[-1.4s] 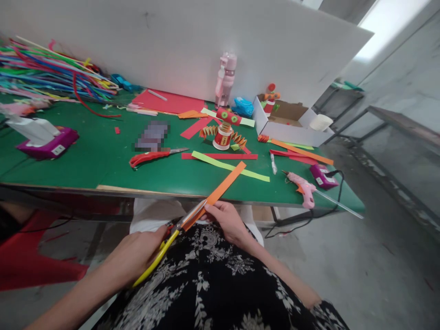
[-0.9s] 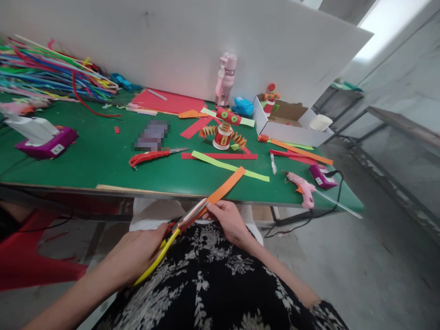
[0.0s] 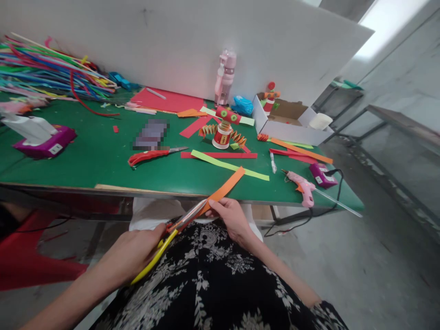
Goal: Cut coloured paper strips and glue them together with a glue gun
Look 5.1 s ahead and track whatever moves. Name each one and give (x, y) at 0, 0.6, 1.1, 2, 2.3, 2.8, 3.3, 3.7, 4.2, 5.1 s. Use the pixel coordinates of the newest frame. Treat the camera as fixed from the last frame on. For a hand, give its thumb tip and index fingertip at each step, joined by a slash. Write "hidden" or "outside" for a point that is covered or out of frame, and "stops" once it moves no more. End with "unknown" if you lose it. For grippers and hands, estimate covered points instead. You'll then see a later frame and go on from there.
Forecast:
red and yellow handled scissors: (173, 230) (176, 228) (174, 231) (179, 228) (176, 230) (182, 226) (181, 226) (178, 228) (181, 227) (183, 227)
orange paper strip: (211, 202) (210, 202) (208, 204) (207, 206) (206, 208) (205, 210) (203, 210) (203, 208) (202, 210) (201, 212)
left hand: (164, 241)/(168, 232) (168, 240)/(172, 231) (165, 241)/(171, 230) (168, 243)/(172, 233) (164, 242)/(170, 234) (173, 241)/(174, 233) (171, 242)/(175, 230) (166, 245)/(173, 228) (172, 242)/(175, 232) (171, 243)/(180, 223)

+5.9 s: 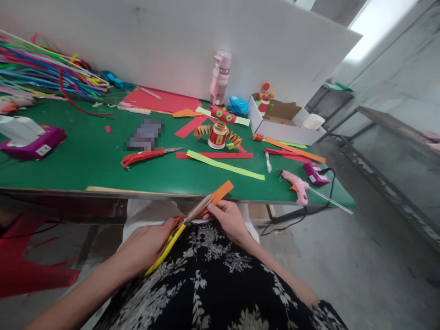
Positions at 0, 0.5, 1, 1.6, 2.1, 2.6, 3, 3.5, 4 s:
orange paper strip: (195, 213) (193, 213) (190, 214) (188, 216) (186, 216) (186, 217) (183, 216) stops

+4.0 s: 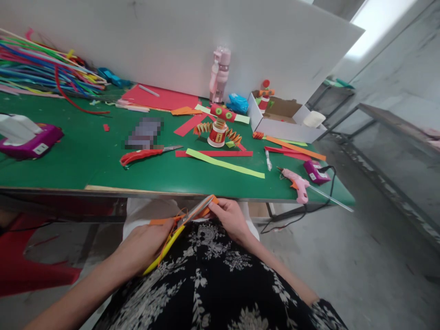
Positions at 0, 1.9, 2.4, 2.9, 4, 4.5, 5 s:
red and yellow handled scissors: (181, 225) hidden hidden (88, 153) stops
orange paper strip: (181, 216) (325, 200) (294, 225) (224, 208) (216, 181) (226, 164) (222, 163)
right hand: (205, 201)/(203, 211) (381, 202)/(362, 203) (284, 199)/(278, 203) (228, 208)/(230, 214) (254, 186)/(256, 195) (260, 177)/(264, 177) (260, 173)/(259, 174)

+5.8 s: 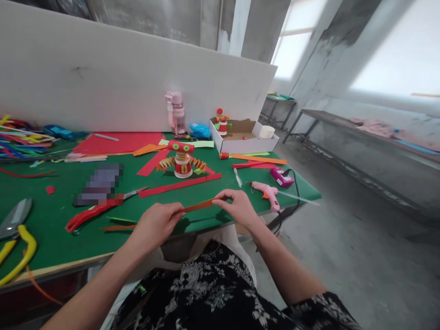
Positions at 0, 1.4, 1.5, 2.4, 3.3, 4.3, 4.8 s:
orange paper strip: (180, 211) (184, 211) (184, 212) (173, 210) (175, 207) (133, 212) (133, 212)
lime green paper strip: (177, 215) (162, 220) stops
left hand: (182, 210)/(181, 219) (182, 212)/(182, 219) (183, 213)/(182, 219) (171, 211)/(172, 217) (166, 211)/(171, 213) (102, 266)/(124, 231) (125, 255)/(145, 223)
right hand: (212, 200)/(214, 203) (237, 190)/(238, 194) (237, 196)/(237, 202) (190, 216)/(190, 208) (181, 220)/(182, 203) (163, 233)/(166, 208) (200, 217)/(205, 197)

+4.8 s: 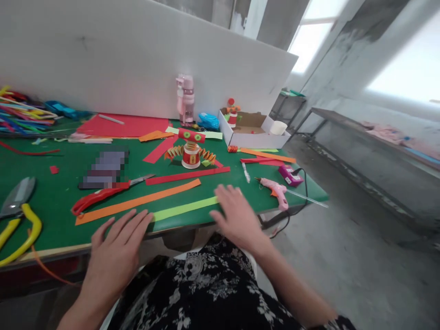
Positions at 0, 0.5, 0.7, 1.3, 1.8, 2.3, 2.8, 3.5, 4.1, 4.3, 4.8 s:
pink glue gun: (276, 188) (276, 188) (275, 189) (262, 182) (173, 194) (165, 198) (164, 199) (168, 198) (184, 194) (189, 194) (184, 194)
left hand: (131, 244)/(154, 213) (129, 249)/(143, 219) (132, 243)/(150, 215) (109, 251)/(146, 219) (122, 250)/(147, 222) (125, 250)/(148, 222) (125, 252)/(149, 221) (126, 251)/(148, 222) (119, 248)/(147, 222) stops
right hand: (208, 211)/(214, 191) (262, 194)/(263, 190) (276, 195)/(282, 200) (263, 188)/(256, 191) (173, 207)/(175, 211) (165, 208)/(164, 207) (163, 209)/(163, 209) (168, 207)/(169, 206) (185, 203)/(185, 203) (190, 203)/(196, 211) (185, 203)/(185, 204)

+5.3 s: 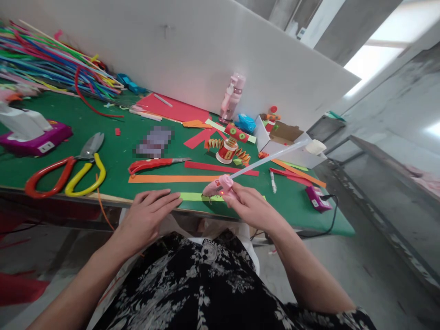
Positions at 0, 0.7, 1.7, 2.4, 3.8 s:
pink glue gun: (221, 186) (240, 190) (251, 191) (260, 194) (274, 197)
right hand: (225, 194)/(220, 194) (243, 196)/(235, 190) (254, 198)/(250, 205) (262, 201)/(263, 212) (276, 204)/(277, 211)

